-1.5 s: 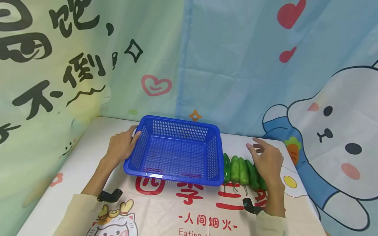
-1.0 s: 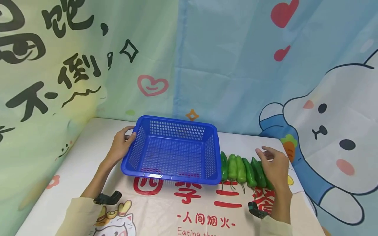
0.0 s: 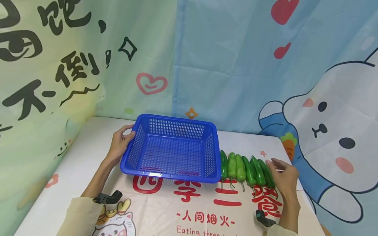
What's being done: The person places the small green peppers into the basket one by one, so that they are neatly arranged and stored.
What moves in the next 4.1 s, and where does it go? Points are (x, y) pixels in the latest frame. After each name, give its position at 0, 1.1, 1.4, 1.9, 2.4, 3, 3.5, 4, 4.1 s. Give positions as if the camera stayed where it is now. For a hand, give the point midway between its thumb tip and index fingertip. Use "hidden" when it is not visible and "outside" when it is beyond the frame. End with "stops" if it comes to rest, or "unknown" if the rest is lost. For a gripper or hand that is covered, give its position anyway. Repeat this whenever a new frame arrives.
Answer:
right hand: (271, 159) (269, 167) (269, 167) (269, 167) (270, 167) (272, 167) (274, 166) (277, 163) (277, 163)

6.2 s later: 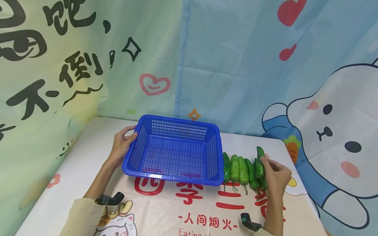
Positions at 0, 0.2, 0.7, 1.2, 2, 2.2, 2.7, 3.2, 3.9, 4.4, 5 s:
small dark green pepper: (260, 163) (259, 162) (253, 160) (250, 159) (240, 154) (239, 154) (234, 152) (230, 151) (223, 148) (216, 147) (209, 145)
right hand: (267, 156) (267, 155) (260, 154) (258, 154) (247, 149) (247, 148) (242, 145) (237, 144) (230, 143) (223, 142) (216, 141)

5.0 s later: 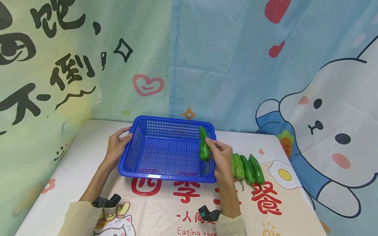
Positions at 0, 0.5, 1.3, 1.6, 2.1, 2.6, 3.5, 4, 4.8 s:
small dark green pepper: (204, 144) (195, 144) (188, 144) (184, 144) (177, 144) (171, 145) (158, 146) (149, 147) (141, 147)
right hand: (211, 139) (203, 139) (196, 138) (191, 139) (185, 139) (179, 141) (166, 142) (158, 142) (151, 141)

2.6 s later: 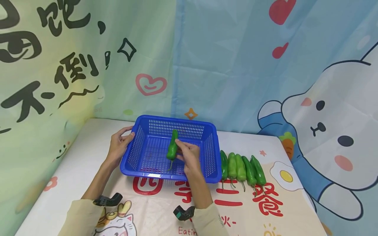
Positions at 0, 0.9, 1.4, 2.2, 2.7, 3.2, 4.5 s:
small dark green pepper: (173, 145) (160, 146) (151, 146) (143, 147) (143, 150) stops
right hand: (181, 141) (168, 142) (160, 142) (153, 141) (153, 144) (158, 144) (173, 141)

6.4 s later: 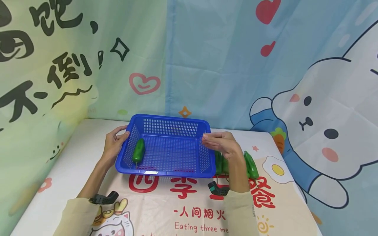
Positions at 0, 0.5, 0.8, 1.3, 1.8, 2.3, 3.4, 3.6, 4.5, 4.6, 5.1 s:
right hand: (208, 135) (224, 139) (236, 143) (254, 150) (266, 158) (262, 163) (253, 161) (254, 161) (255, 161) (257, 161) (260, 157)

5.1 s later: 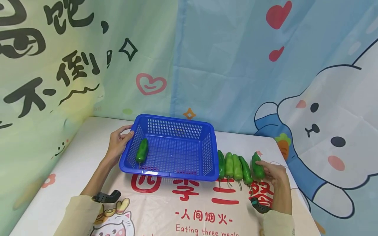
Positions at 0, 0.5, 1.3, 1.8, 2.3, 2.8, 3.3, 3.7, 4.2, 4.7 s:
plump dark green pepper: (258, 167) (257, 162) (248, 156) (241, 153) (233, 151) (227, 149) (220, 147) (212, 146) (203, 144) (196, 144)
right hand: (264, 162) (264, 158) (254, 152) (245, 149) (237, 147) (231, 145) (224, 143) (217, 141) (208, 140) (201, 140)

